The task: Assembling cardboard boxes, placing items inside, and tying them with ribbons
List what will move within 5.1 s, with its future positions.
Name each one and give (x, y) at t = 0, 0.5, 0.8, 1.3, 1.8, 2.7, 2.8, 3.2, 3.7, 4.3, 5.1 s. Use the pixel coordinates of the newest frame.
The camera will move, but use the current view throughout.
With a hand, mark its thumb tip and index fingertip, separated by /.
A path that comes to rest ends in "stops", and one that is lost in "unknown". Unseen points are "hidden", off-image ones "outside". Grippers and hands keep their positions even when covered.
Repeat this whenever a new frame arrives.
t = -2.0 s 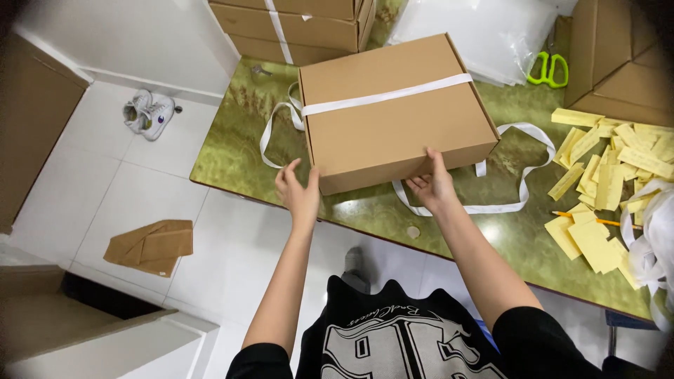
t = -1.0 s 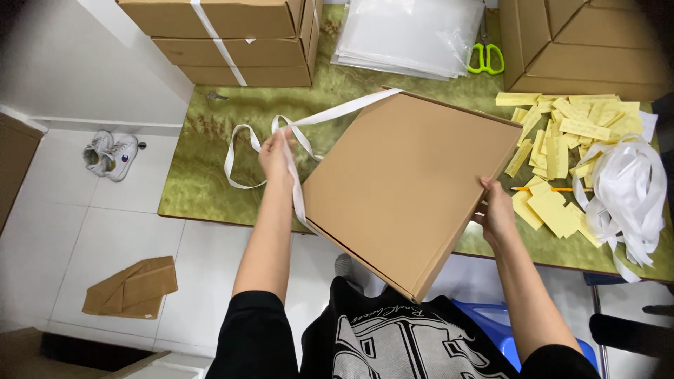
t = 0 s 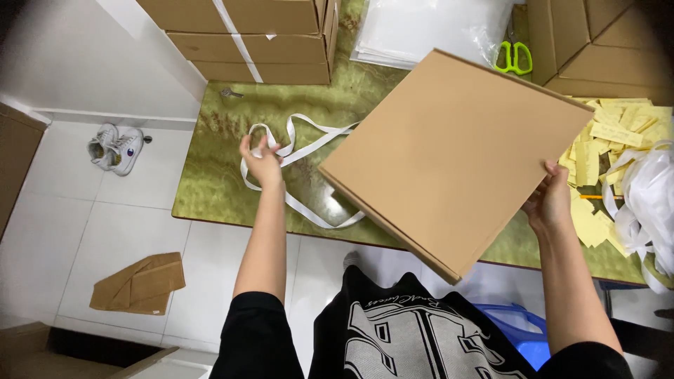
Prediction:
brown cardboard mailer box: (455, 163) (469, 124) (448, 117) (418, 105) (390, 111) (398, 132) stops
long white ribbon: (290, 158) (310, 142) (319, 149) (352, 218) (351, 271) (404, 322) (409, 305) (394, 310) (364, 353) outside outside
left hand: (266, 147)/(250, 135) (349, 131)/(330, 112) (370, 170)/(360, 137) (355, 250)/(352, 246) (328, 309)/(322, 302) (325, 337)/(327, 326) (321, 345)/(323, 333) (326, 358)/(327, 357) outside outside outside
right hand: (548, 167)/(543, 179) (537, 141)/(522, 143) (513, 129)/(505, 137) (468, 117)/(469, 135) (433, 152)/(434, 169) (473, 258)/(504, 259) (475, 261)/(495, 260) (451, 272)/(459, 265) (361, 367)/(358, 363) outside outside

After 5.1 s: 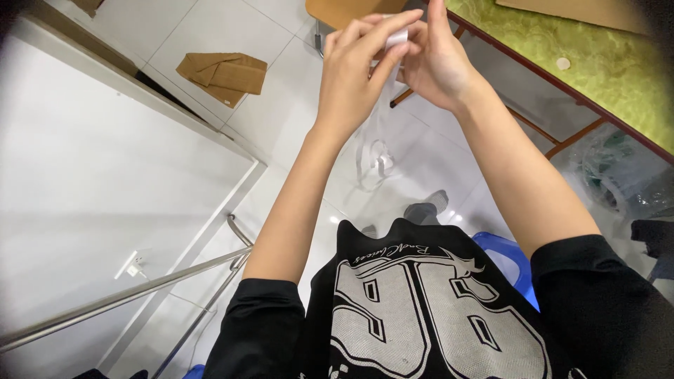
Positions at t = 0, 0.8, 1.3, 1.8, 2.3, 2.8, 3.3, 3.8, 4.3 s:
long white ribbon: (379, 116) (377, 91) (337, 75) (334, 83) (353, 94) (349, 106) (397, 91) (427, 72) (405, 117)
left hand: (404, 46)/(416, 15) (370, 86)/(367, 90) (363, 83)/(349, 29) (352, 88)/(363, 80) (364, 44)/(389, 37) (291, 48)/(307, 40) (357, 91)/(396, 95) (431, 132)/(451, 138) (443, 70)/(479, 72)
right hand: outside/(363, 30) (385, 16)/(358, 26) (324, 85)/(326, 113) (318, 48)/(313, 81) (379, 86)/(341, 112) (408, 139)/(390, 154) (393, 64)/(371, 63) outside (393, 97)/(382, 107)

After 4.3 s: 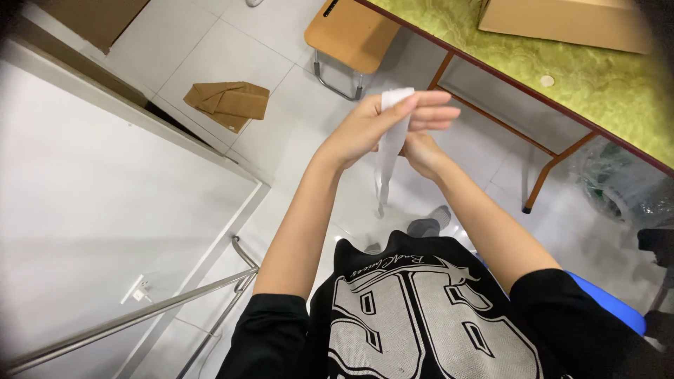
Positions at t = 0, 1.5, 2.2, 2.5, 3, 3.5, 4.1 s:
long white ribbon: (392, 137) (383, 106) (392, 77) (406, 77) (397, 101) (399, 88) (396, 66)
left hand: (416, 96)/(451, 95) (349, 116)/(386, 112) (403, 129)/(386, 97) (421, 127)/(431, 132) (408, 118)/(408, 116) (412, 124)/(382, 85) (338, 116)/(359, 136)
right hand: (382, 118)/(374, 128) (377, 81)/(362, 69) (393, 42)/(377, 25) (404, 32)/(390, 26) (409, 53)/(401, 48) (407, 43)/(391, 40) (397, 40)/(378, 43)

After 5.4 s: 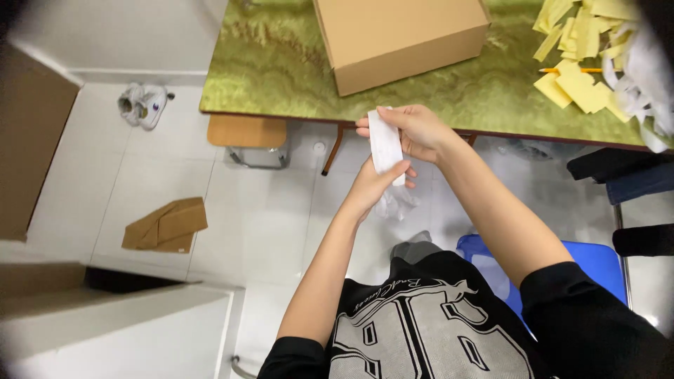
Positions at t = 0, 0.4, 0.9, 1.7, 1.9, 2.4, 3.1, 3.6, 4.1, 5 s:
brown cardboard mailer box: (402, 38) (402, 38) (402, 38) (402, 38) (402, 38) (402, 38) (393, 24) (365, 56) (348, 64) (337, 15)
long white ribbon: (386, 153) (493, 102) (604, 89) (658, 69) (660, 68) outside hidden hidden hidden hidden
left hand: (408, 161)/(403, 153) (514, 92)/(503, 93) (621, 73)/(623, 68) (637, 31)/(617, 48) (626, 38)/(611, 53) (473, 83)/(471, 85) (399, 125)/(391, 131) (358, 127)/(352, 140) (343, 130)/(342, 134) outside
right hand: (376, 111)/(365, 121) (526, 70)/(504, 83) (580, 121)/(582, 123) (644, 93)/(670, 93) (664, 85)/outside (524, 50)/(521, 42) (473, 34)/(468, 26) (448, 60)/(444, 52) (430, 47)/(421, 63) (412, 37)/(415, 26)

